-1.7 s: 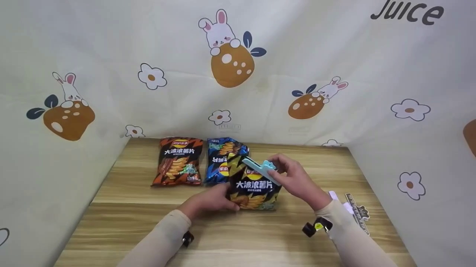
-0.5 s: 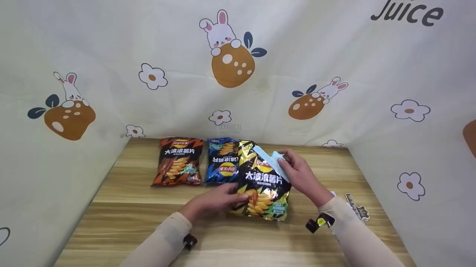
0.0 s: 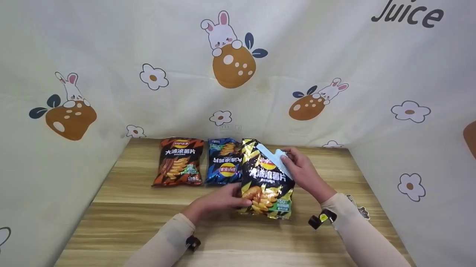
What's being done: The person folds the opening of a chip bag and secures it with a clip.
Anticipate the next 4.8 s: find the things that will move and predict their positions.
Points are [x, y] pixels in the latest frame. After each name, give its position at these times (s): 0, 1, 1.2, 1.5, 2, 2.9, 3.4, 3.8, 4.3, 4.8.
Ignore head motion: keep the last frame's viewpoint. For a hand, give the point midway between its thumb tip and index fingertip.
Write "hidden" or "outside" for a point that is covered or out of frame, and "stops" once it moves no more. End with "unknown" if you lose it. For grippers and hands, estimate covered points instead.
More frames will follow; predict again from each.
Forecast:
yellow and black chip bag: [267, 179] [277, 171] [281, 169] [286, 166] [292, 163] [300, 157] [302, 158] [301, 162] [300, 167] [298, 169]
light blue bag clip: [275, 159] [285, 150] [287, 149] [291, 146] [296, 143] [302, 138] [304, 140] [303, 144] [300, 150] [299, 153]
left hand: [248, 198] [260, 190] [263, 189] [270, 184] [279, 181] [287, 175] [290, 178] [290, 182] [288, 186] [288, 188]
right hand: [277, 156] [286, 149] [288, 148] [293, 146] [297, 145] [304, 141] [304, 144] [305, 148] [303, 155] [300, 158]

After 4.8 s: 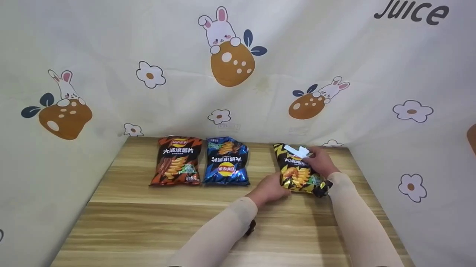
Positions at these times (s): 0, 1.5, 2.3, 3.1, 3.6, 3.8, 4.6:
left hand: [287, 188] [285, 187] [257, 179] [224, 180] [215, 166] [212, 160] [209, 152]
right hand: [300, 157] [304, 160] [294, 158] [277, 180] [267, 178] [261, 175] [245, 161]

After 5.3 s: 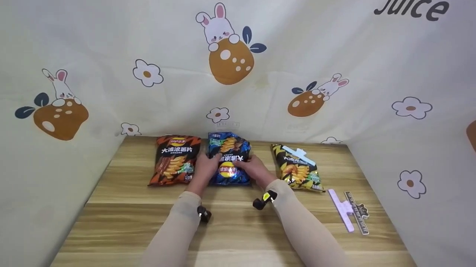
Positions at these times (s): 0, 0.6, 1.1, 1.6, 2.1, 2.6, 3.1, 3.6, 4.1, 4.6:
blue chip bag: [229, 158] [231, 156] [234, 153] [241, 148] [250, 150] [254, 152] [255, 154] [254, 163] [253, 171] [252, 179]
left hand: [208, 151] [214, 154] [221, 151] [228, 147] [237, 151] [243, 153] [244, 155] [244, 164] [244, 174] [244, 182]
right hand: [236, 161] [237, 159] [236, 157] [243, 153] [254, 156] [260, 160] [260, 161] [257, 171] [255, 176] [255, 183]

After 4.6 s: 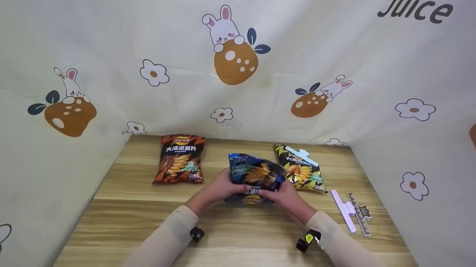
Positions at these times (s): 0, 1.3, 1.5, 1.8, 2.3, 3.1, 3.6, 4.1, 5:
blue chip bag: [255, 178] [254, 182] [254, 182] [255, 182] [255, 182] [254, 183] [254, 182] [254, 183] [253, 187]
left hand: [247, 181] [245, 185] [245, 185] [246, 185] [245, 168] [259, 163] stops
right hand: [257, 182] [274, 181] [275, 182] stops

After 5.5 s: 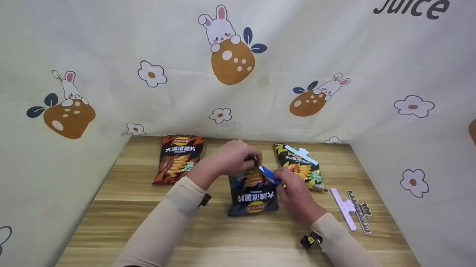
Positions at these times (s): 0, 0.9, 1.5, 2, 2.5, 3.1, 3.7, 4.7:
right hand: [274, 182] [268, 181] [268, 182] [269, 182] [270, 183] [313, 180] [348, 194] [342, 207]

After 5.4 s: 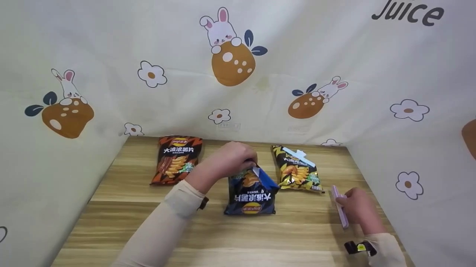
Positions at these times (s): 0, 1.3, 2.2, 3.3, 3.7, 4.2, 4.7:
light purple bag clip: [341, 206] [293, 178] [275, 181] stops
right hand: [339, 201] [294, 181] [276, 183] [273, 182] stops

